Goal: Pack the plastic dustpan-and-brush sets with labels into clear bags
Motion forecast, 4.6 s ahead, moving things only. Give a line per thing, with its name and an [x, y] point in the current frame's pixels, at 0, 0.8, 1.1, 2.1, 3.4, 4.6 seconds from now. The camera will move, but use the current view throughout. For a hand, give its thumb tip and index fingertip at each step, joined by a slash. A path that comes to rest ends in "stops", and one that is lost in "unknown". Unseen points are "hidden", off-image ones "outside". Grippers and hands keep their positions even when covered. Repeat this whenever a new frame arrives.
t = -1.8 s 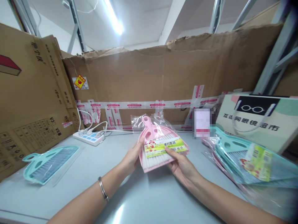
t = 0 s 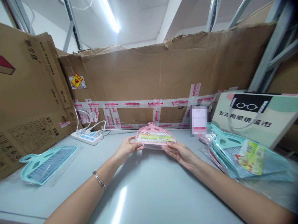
pink dustpan: [154, 137] [152, 129] [153, 133] [154, 139] [151, 137] [150, 143]
pink brush with white bristles: [153, 134] [151, 126] [153, 130] [153, 137] [150, 135] [147, 140]
green-yellow paper label: [155, 138] [154, 137] [154, 139] [156, 141] [152, 148] [159, 151]
clear plastic bag: [154, 136] [152, 130] [153, 132] [154, 140] [152, 134] [145, 125]
left hand: [144, 142]/[141, 137] [142, 150]/[145, 136] [144, 146]/[146, 136] [144, 142]/[147, 143] [144, 147]/[142, 136] [128, 130]/[133, 132]
right hand: [166, 143]/[167, 142] [167, 142]/[165, 130] [166, 141]/[167, 127] [165, 155]/[163, 140] [165, 149]/[162, 148] [163, 144]/[164, 138]

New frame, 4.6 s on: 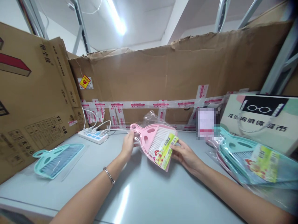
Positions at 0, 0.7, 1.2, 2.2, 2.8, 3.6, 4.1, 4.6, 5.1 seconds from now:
pink dustpan: [156, 143] [167, 141] [157, 143] [122, 145] stops
pink brush with white bristles: [154, 140] [165, 138] [155, 139] [152, 152] [148, 151] stops
green-yellow paper label: [165, 151] [175, 144] [181, 145] stops
clear plastic bag: [151, 126] [72, 139] [81, 134] [81, 134] [81, 134] [81, 134] hidden hidden hidden
teal dustpan: [254, 160] [254, 160] [254, 160] [254, 160] [263, 162] [163, 136] [169, 143] [160, 139] [145, 134]
teal brush with blue bristles: [246, 155] [246, 155] [246, 155] [246, 155] [257, 155] [161, 133] [167, 138] [159, 136] [145, 126]
green-yellow paper label: [263, 163] [263, 163] [263, 163] [263, 163] [277, 161] [173, 137] [180, 139] [185, 138] [190, 149]
clear plastic bag: [262, 168] [262, 168] [262, 168] [262, 168] [281, 172] [162, 127] [83, 126] [83, 130] [83, 130]
left hand: [134, 129]/[139, 132] [101, 123]/[90, 119] [144, 135]/[142, 129] [112, 155]/[122, 149] [216, 147]/[215, 155] [146, 124]/[141, 132] [100, 121]/[85, 115] [143, 135]/[140, 132] [132, 136]/[136, 132]
right hand: [169, 145]/[170, 139] [177, 143]/[178, 139] [178, 134]/[180, 127] [174, 149]/[161, 145] [261, 185]/[248, 167] [174, 140]/[174, 137] [178, 143]/[178, 140] [184, 132]/[186, 125] [150, 133]/[144, 132]

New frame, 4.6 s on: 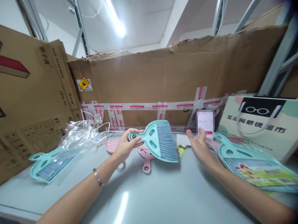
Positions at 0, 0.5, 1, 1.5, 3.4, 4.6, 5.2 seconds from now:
teal dustpan: [159, 142] [142, 136] [117, 130] [120, 143] [120, 149] stops
teal brush with blue bristles: [157, 139] [143, 128] [150, 116] [148, 146] [151, 149] stops
green-yellow paper label: [184, 141] [197, 150] stops
teal dustpan: [249, 164] [249, 164] [249, 164] [249, 164] [178, 144] [139, 153] [120, 138]
teal brush with blue bristles: [241, 158] [241, 158] [241, 158] [241, 158] [174, 141] [146, 149] [148, 144]
green-yellow paper label: [264, 176] [264, 176] [264, 176] [264, 176] [189, 139] hidden [197, 156]
clear plastic bag: [257, 169] [257, 169] [257, 169] [257, 169] [93, 130] [83, 136] [83, 136]
left hand: [142, 137]/[139, 134] [130, 139]/[134, 134] [115, 134]/[105, 128] [110, 155]/[120, 154] [90, 118]/[83, 119] [137, 153]/[138, 135] [106, 148]/[110, 148]
right hand: [183, 134]/[184, 127] [149, 136]/[142, 135] [153, 124]/[149, 123] [160, 151]/[150, 148] [189, 142]/[199, 139] [145, 146]/[145, 145] [155, 145]/[154, 148]

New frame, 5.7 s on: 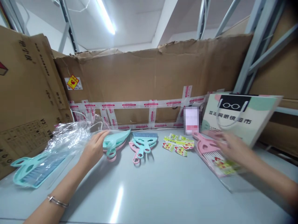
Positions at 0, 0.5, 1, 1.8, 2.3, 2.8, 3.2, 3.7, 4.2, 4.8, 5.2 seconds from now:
teal dustpan: [116, 139] [109, 140] stops
pink dustpan: [214, 154] [215, 139] [145, 135] [168, 138] [155, 143] [152, 141] [150, 149] [140, 148] [134, 144] [138, 156] [138, 162]
pink brush with white bristles: [211, 151] [210, 133] [141, 131] [166, 135] [153, 139] [153, 140] [152, 147] [150, 146] [171, 136] [189, 129] [168, 147]
green-yellow paper label: [223, 166] [225, 146] [152, 137] [183, 139] [168, 141] [187, 145] stops
clear plastic bag: [222, 163] [223, 149] [151, 141] [107, 114] [98, 121] stops
left hand: [101, 143]/[111, 133] [139, 140]/[141, 134] [132, 130]/[129, 133] [89, 113]/[85, 118] [144, 138]/[144, 125] [144, 139]/[147, 130] [141, 141]/[142, 131] [133, 138]/[134, 131] [120, 127]/[124, 121] [131, 133]/[135, 130] [134, 135]/[135, 129]
right hand: [209, 142]/[209, 140] [232, 130]/[234, 136] [166, 133]/[167, 135] [179, 137]/[179, 137] [165, 139]/[164, 139] [149, 142]/[149, 138] [150, 140]/[152, 140] [150, 141]/[153, 142] unknown

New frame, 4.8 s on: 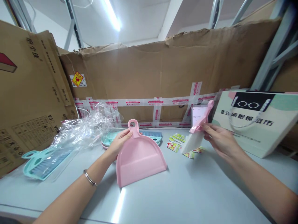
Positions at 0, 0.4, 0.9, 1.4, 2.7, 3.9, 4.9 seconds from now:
pink dustpan: [140, 157] [141, 162] [143, 163] [143, 166] [162, 169] [160, 170] [159, 161]
pink brush with white bristles: [198, 129] [174, 148] [141, 157] [142, 159] [160, 160] [157, 162] [157, 154]
left hand: [133, 132]/[138, 129] [137, 134]/[138, 128] [131, 130]/[138, 126] [144, 141]/[140, 129] [153, 144]/[156, 145] [158, 141]/[158, 141] [153, 145]/[155, 148]
right hand: [199, 123]/[200, 128] [175, 138]/[178, 141] [146, 148]/[147, 146] [148, 150]/[146, 146] [159, 145]/[153, 144] [156, 140]/[159, 151] [179, 134]/[181, 136]

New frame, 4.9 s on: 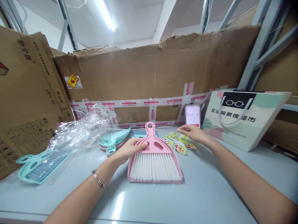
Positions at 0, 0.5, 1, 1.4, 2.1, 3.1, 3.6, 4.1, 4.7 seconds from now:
pink dustpan: [154, 159] [151, 156] [151, 155] [145, 145] [147, 140] [150, 141] [154, 141] [154, 142] [153, 147]
pink brush with white bristles: [153, 152] [150, 149] [150, 149] [142, 139] [143, 134] [147, 135] [151, 135] [150, 136] [149, 140]
green-yellow paper label: [187, 143] [187, 143] [181, 127] [168, 122] [151, 141] [154, 141] [156, 144] [157, 144] [155, 147]
clear plastic bag: [99, 119] [99, 119] [99, 119] [99, 119] [99, 119] [99, 119] [99, 119] [96, 116] [136, 119]
left hand: [149, 144]/[151, 147] [145, 140]/[149, 140] [143, 138]/[147, 139] [133, 130]/[139, 133] [133, 132]/[137, 131] [146, 143]/[143, 130] [119, 120]/[117, 117] [96, 115]/[97, 115] [135, 133]/[137, 137]
right hand: [173, 132]/[176, 134] [188, 145]/[193, 143] [187, 135]/[191, 138] [171, 126]/[168, 127] [151, 145]/[152, 151] [157, 140]/[157, 136] [157, 141]/[159, 136] [157, 141]/[159, 136] [155, 143]/[156, 138]

